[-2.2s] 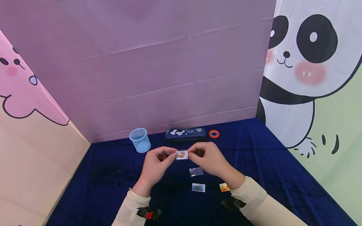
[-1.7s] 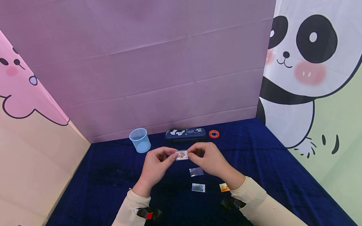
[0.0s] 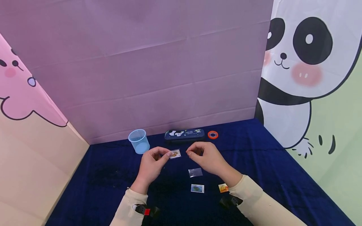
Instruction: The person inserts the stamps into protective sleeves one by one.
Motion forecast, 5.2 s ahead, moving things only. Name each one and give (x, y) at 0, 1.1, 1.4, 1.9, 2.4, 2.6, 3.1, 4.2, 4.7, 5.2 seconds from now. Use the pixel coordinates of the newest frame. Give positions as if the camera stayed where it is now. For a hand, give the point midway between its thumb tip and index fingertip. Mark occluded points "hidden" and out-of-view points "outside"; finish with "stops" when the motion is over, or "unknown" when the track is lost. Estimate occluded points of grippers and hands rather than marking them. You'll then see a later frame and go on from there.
white and orange stamp in clear sleeve: (175, 154) (174, 159) (174, 162) (174, 167) (175, 171) (175, 171) (176, 172) hidden hidden hidden
blue and green stamp: (197, 188) (197, 188) (197, 188) (197, 188) (197, 188) (197, 188) (199, 189) (218, 165) (228, 156) (229, 155)
left hand: (178, 151) (178, 156) (178, 158) (177, 162) (178, 167) (178, 168) (179, 167) (189, 165) (197, 166) (200, 168)
right hand: (193, 152) (204, 173) (204, 178) (204, 182) (205, 184) (205, 184) (207, 185) (224, 162) (234, 152) (235, 152)

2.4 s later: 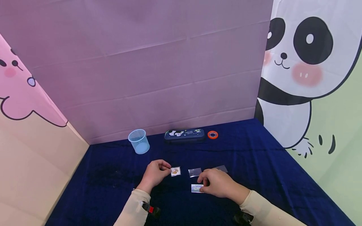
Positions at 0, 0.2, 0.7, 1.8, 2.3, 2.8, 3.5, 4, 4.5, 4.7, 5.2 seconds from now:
blue and green stamp: (197, 188) (198, 188) (199, 189) (218, 165) (227, 156) (229, 156) (228, 156) (227, 156) (224, 152) (219, 149) (200, 145)
clear plastic sleeve: (195, 172) (195, 172) (195, 172) (195, 172) (195, 172) (196, 172) (198, 170) (188, 160) (180, 150) (180, 149) (176, 145)
left hand: (178, 167) (178, 168) (179, 167) (189, 165) (198, 166) (200, 168) (201, 168) (192, 156) (183, 148) (183, 148) (180, 145)
right hand: (205, 184) (205, 184) (207, 185) (224, 162) (234, 152) (235, 152) (235, 153) (235, 153) (230, 149) (225, 146) (208, 140)

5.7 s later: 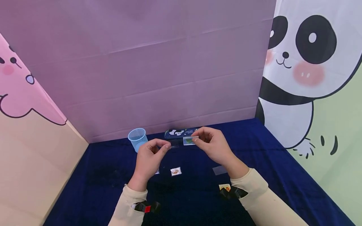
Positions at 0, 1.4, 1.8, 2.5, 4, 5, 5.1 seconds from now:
blue and green stamp: (190, 141) (187, 144) (187, 144) (185, 147) (182, 148) (179, 150) (179, 150)
right hand: (199, 137) (197, 141) (196, 143) (195, 144) (194, 144) stops

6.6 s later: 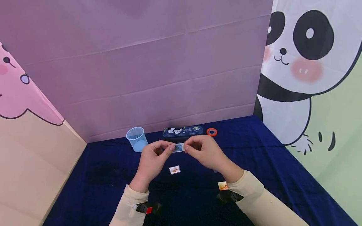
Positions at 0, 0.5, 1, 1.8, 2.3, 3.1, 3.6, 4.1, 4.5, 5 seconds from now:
blue and green stamp: (178, 148) (178, 147) (178, 149) (179, 150) (178, 150) (178, 150) (179, 149) (180, 148) (184, 150) (187, 154)
clear plastic sleeve: (178, 148) (178, 147) (178, 149) (179, 150) (178, 150) (178, 150) (179, 149) (180, 148) (184, 150) (187, 154)
left hand: (182, 145) (180, 145) (181, 146) (182, 146) (182, 147) (182, 146) (182, 146) (183, 145) (187, 148) (190, 151)
right hand: (191, 147) (191, 146) (191, 148) (192, 147) (191, 148) (192, 148) (193, 148) (196, 146) (211, 150) (224, 162)

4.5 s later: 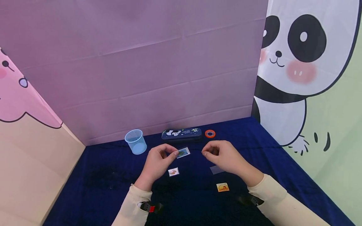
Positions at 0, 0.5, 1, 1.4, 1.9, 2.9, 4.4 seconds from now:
blue and green stamp: (183, 153) (185, 157) (188, 160) (191, 164) (194, 167) (196, 169) hidden
clear plastic sleeve: (183, 153) (185, 157) (188, 160) (191, 164) (194, 167) (196, 169) hidden
yellow-orange stamp: (223, 187) (223, 187) (223, 187) (223, 187) (224, 188) (226, 188) (239, 159)
left hand: (185, 151) (188, 153) (191, 157) (194, 160) (196, 163) (198, 166) (220, 167)
right hand: (209, 152) (222, 164) (224, 170) (225, 177) (228, 181) (232, 184) (244, 154)

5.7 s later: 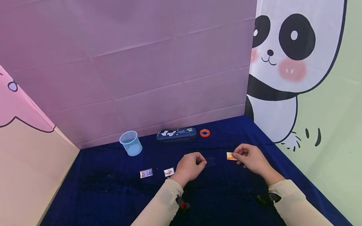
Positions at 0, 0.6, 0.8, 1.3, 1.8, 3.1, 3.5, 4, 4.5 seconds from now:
yellow-orange stamp: (232, 156) (224, 156) (221, 154) (202, 145) (186, 142) (185, 146) stops
clear plastic sleeve: (210, 162) (195, 155) (191, 153) (179, 151) (174, 148) stops
left hand: (212, 161) (198, 152) (194, 150) (184, 147) (177, 148) stops
right hand: (239, 153) (231, 153) (228, 150) (211, 140) (195, 137) (195, 142) (194, 144) stops

